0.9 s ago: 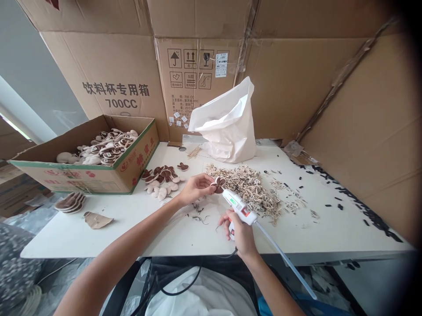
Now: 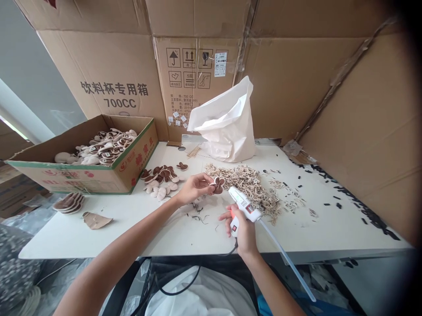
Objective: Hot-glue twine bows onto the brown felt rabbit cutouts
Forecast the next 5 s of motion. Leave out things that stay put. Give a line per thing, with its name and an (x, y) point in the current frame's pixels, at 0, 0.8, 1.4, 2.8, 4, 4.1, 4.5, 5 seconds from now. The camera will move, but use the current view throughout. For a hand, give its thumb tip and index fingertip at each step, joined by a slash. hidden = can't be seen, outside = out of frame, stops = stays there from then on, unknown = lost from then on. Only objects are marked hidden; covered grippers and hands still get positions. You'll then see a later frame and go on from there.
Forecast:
brown felt rabbit cutout: (217, 185) (218, 201) stops
twine bow: hidden hidden hidden (211, 188) (224, 203) stops
left hand: (215, 188)/(213, 184) (214, 192)/(215, 187) (209, 187)/(212, 187) (215, 189)/(212, 188) (225, 204)/(224, 202) stops

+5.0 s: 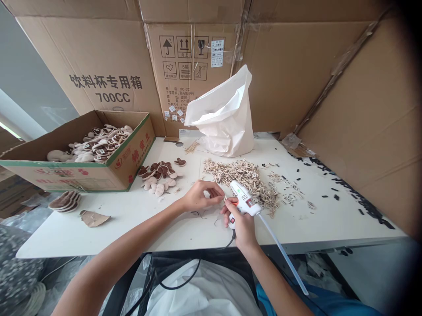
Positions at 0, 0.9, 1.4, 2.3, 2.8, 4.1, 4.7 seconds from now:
brown felt rabbit cutout: (216, 196) (216, 196) (217, 196) (222, 192) (226, 195) stops
twine bow: (224, 197) (215, 192) hidden hidden (219, 194) (220, 189) (222, 194)
left hand: (224, 199)/(225, 198) (217, 193)/(215, 196) (215, 199)/(211, 198) (221, 195)/(215, 195) (222, 194)/(216, 192) (221, 191)/(220, 189) (222, 197)/(226, 196)

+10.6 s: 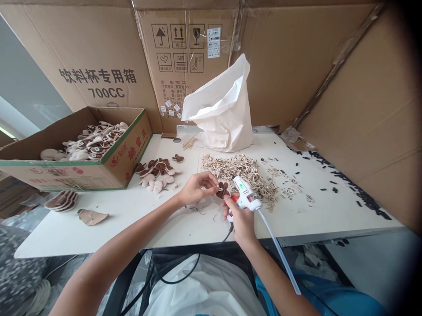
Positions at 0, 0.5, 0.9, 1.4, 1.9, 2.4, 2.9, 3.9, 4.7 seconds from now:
twine bow: (219, 188) (218, 188) (218, 188) (218, 187) (213, 180) (205, 179) hidden hidden hidden
left hand: (220, 189)/(218, 185) (220, 189)/(216, 183) (220, 190)/(216, 183) (218, 189)/(214, 182) (213, 181)/(211, 178) (204, 178)/(210, 173) (193, 171)/(197, 172) (196, 173)/(203, 173) (194, 168)/(196, 171)

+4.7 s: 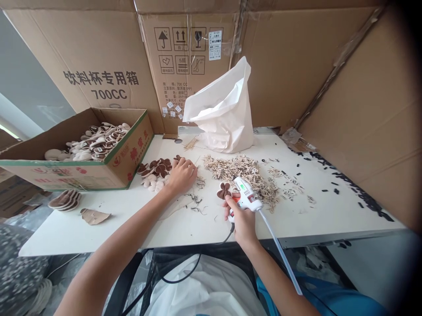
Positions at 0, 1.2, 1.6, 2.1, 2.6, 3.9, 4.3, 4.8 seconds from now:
left hand: (195, 168)/(197, 172) (205, 170)/(206, 172) (196, 163)/(198, 170) (206, 177)/(209, 177) (204, 173)/(206, 172) (190, 160)/(193, 162) (188, 162)/(192, 159) (188, 158)/(187, 164)

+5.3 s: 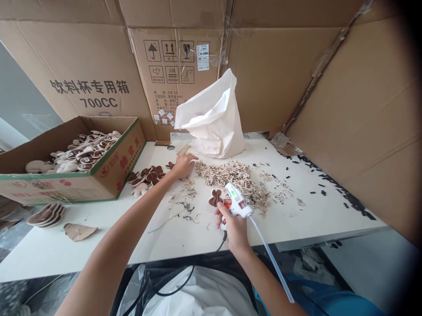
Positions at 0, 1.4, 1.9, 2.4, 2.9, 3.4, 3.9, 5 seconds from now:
twine bow: hidden hidden hidden hidden (196, 163) (193, 161) (216, 192) (213, 197)
left hand: (193, 161)/(198, 160) (195, 180)/(194, 181) (189, 166)/(190, 164) (197, 163)/(198, 161) (198, 162)/(196, 163) (196, 160)/(192, 162) (214, 194)/(212, 193) (214, 199)/(210, 195)

